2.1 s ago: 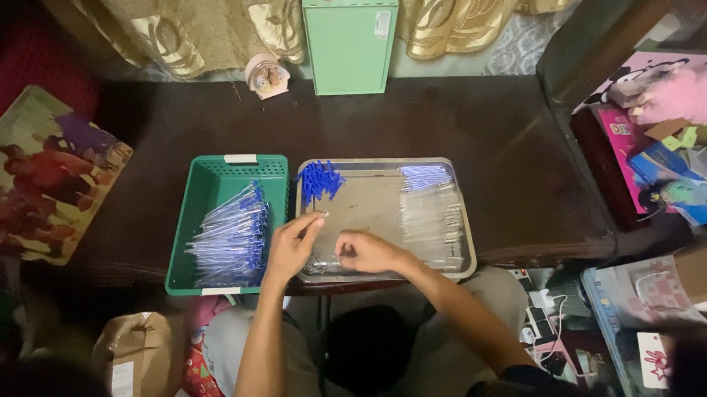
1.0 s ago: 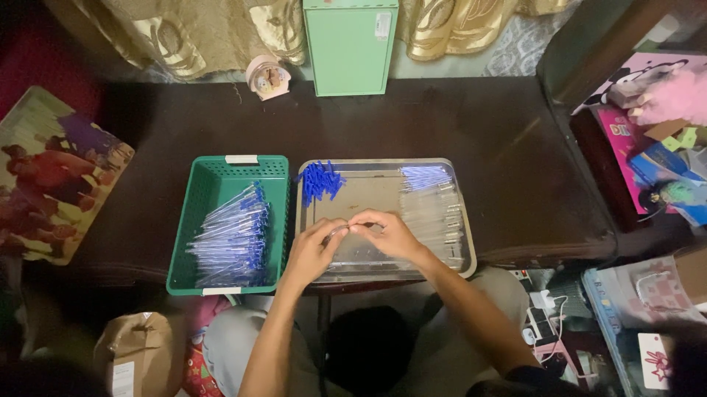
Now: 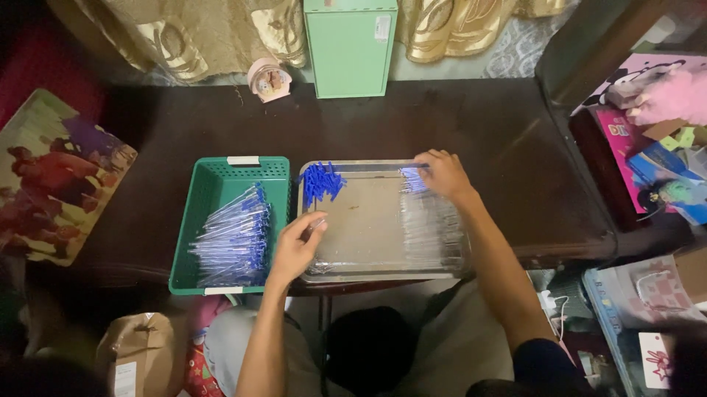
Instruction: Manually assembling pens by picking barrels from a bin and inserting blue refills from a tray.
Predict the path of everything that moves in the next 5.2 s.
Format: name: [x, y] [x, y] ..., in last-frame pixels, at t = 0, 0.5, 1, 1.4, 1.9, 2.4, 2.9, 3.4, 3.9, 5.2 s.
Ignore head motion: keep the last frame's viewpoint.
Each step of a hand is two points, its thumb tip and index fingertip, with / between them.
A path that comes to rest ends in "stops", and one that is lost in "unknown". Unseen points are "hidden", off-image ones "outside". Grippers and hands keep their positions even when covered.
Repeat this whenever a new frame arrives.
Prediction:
clear pen barrel: [314, 227] [312, 228] [312, 229] [314, 231] [314, 232] [314, 232] [320, 233] [328, 236] [333, 236] [320, 233]
blue ink refill: hidden hidden hidden hidden hidden [423, 172] [395, 186] [366, 222] [366, 224] hidden
left hand: [324, 228]/[327, 218] [323, 226]/[326, 218] [324, 227]/[328, 218] [326, 230]/[329, 221] [327, 231]/[330, 222] [326, 233]/[330, 223] [335, 230]/[339, 224] [345, 234]/[349, 227] [347, 236]/[353, 230] [335, 229]/[340, 222]
right hand: [420, 172]/[416, 163] [424, 175]/[421, 172] [427, 178]/[424, 176] [429, 181]/[424, 173] [426, 179]/[421, 173] [427, 179]/[423, 172] [393, 190]/[390, 189] [371, 223]/[368, 220] [370, 228]/[366, 218] [359, 199]/[355, 188]

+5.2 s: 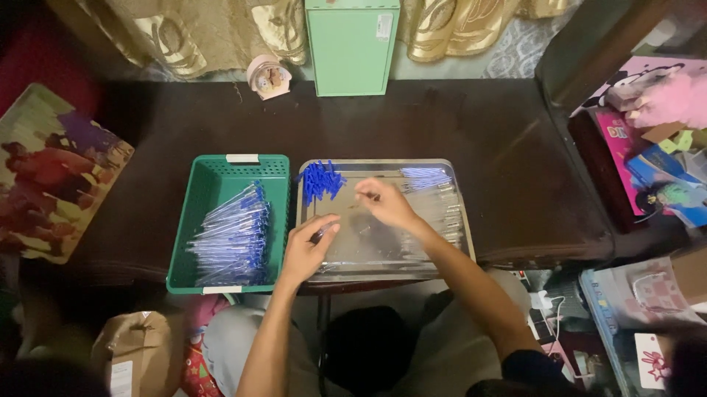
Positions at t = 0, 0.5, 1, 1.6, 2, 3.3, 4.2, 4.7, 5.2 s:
clear pen barrel: [321, 232] [322, 232] [323, 234] [315, 229] [325, 233] [334, 236] [335, 236] [235, 219] [230, 223]
blue pen cap: hidden hidden [327, 166] [344, 180] [360, 214] [351, 228] [351, 227] [261, 210] [255, 217]
left hand: [337, 227]/[342, 220] [337, 230]/[342, 225] [339, 232]/[344, 227] [328, 225]/[329, 216] [339, 229]/[341, 220] [346, 239]/[347, 229] [342, 239]/[345, 230] [250, 221]/[256, 215] [236, 238]/[250, 232]
right hand: [360, 197]/[356, 187] [332, 167]/[338, 169] [327, 165]/[334, 171] [352, 175]/[349, 175] [370, 207]/[368, 210] [359, 223]/[357, 224] [357, 231]/[354, 214] [370, 220]/[363, 208] [382, 211]/[374, 207]

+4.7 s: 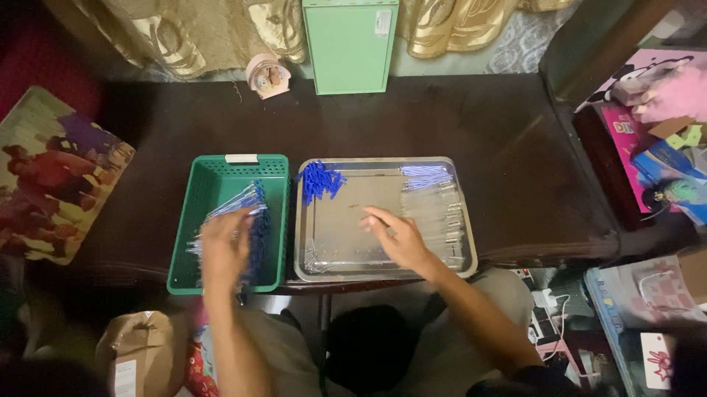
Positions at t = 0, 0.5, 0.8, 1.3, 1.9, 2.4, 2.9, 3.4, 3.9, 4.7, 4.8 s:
clear pen barrel: hidden hidden hidden hidden hidden hidden [429, 250] [406, 240] [321, 222] [307, 215] [307, 215]
left hand: [249, 221]/[255, 215] [236, 238]/[250, 232] [234, 238]/[242, 230] [238, 234]/[243, 223] [442, 265]/[438, 258] [430, 261]/[433, 261] [429, 264]/[430, 270] [405, 264]/[405, 254] [319, 237]/[324, 220] [308, 218]/[316, 213] [308, 219]/[315, 213]
right hand: [370, 220]/[363, 208] [382, 210]/[374, 206] [401, 198]/[394, 194] [475, 162]/[464, 160] [469, 165]/[460, 164] [463, 168]/[455, 167] [461, 170]/[453, 169] [451, 174]/[444, 172] [343, 257]/[327, 238] [333, 268]/[332, 258] [329, 269]/[331, 257]

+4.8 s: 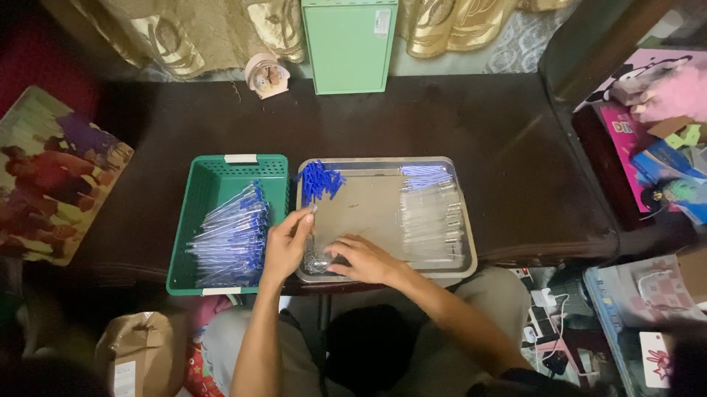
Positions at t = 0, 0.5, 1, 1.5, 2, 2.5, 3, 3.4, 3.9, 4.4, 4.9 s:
clear pen barrel: [308, 215] [309, 215] [309, 219] [315, 228] [325, 235] [325, 234] [326, 234] [318, 234] stops
small clear pen tip: hidden hidden [329, 261] [339, 232] [342, 230] [342, 230] [342, 229] hidden hidden hidden hidden
left hand: [308, 219]/[316, 212] [310, 220]/[318, 215] [314, 224]/[318, 217] [323, 231]/[331, 219] [338, 236]/[341, 231] [335, 238]/[338, 231] [337, 236]/[339, 232] [332, 235]/[335, 230] [330, 232]/[332, 221] stops
right hand: [330, 269]/[332, 257] [331, 271]/[332, 262] [333, 268]/[333, 264] [345, 236]/[341, 233] [347, 234]/[344, 229] [346, 232]/[344, 227] [351, 232]/[342, 220] [411, 169]/[405, 159] [434, 174]/[429, 167] [434, 172]/[431, 172] [431, 174]/[431, 165]

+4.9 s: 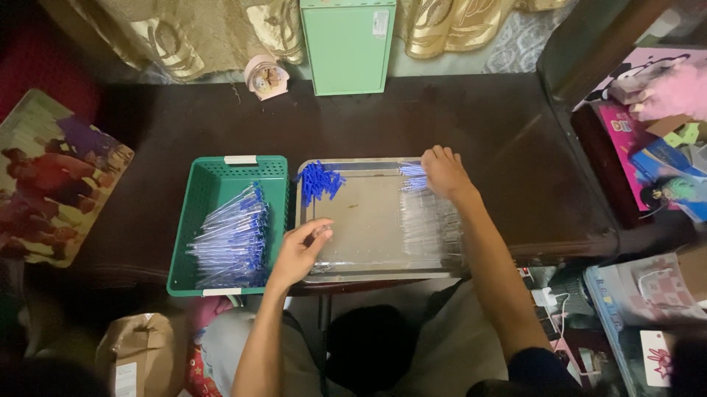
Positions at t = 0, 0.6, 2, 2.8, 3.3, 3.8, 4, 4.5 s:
blue ink refill: [420, 168] [366, 221] [349, 228] hidden hidden hidden hidden hidden
right hand: [428, 175]/[429, 166] [378, 221]/[376, 221] [367, 230]/[353, 221] [363, 206]/[349, 193] [346, 186]/[340, 177] [338, 182]/[337, 176] [340, 183]/[338, 176] [353, 192]/[345, 174]

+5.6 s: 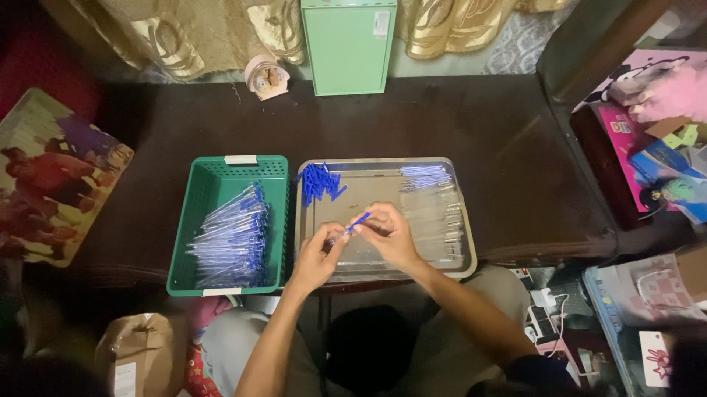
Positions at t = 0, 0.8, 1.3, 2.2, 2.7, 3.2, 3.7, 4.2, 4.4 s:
clear pen barrel: [334, 238] [334, 237] [333, 239] [264, 221] [230, 230] [225, 231] stops
blue pen cap: [361, 219] [356, 225] [347, 231] [287, 212] [255, 226] hidden hidden hidden hidden
left hand: [345, 240]/[344, 235] [346, 240]/[343, 234] [346, 241]/[341, 234] [275, 222]/[279, 217] [243, 237]/[252, 234] [235, 242]/[246, 235] [231, 242]/[246, 230] [233, 239]/[245, 227] [233, 236]/[242, 226]
right hand: [356, 229]/[365, 208] [353, 231]/[358, 216] [353, 235]/[350, 224] [369, 217]/[364, 201] [416, 183]/[412, 173] [425, 178]/[420, 170] stops

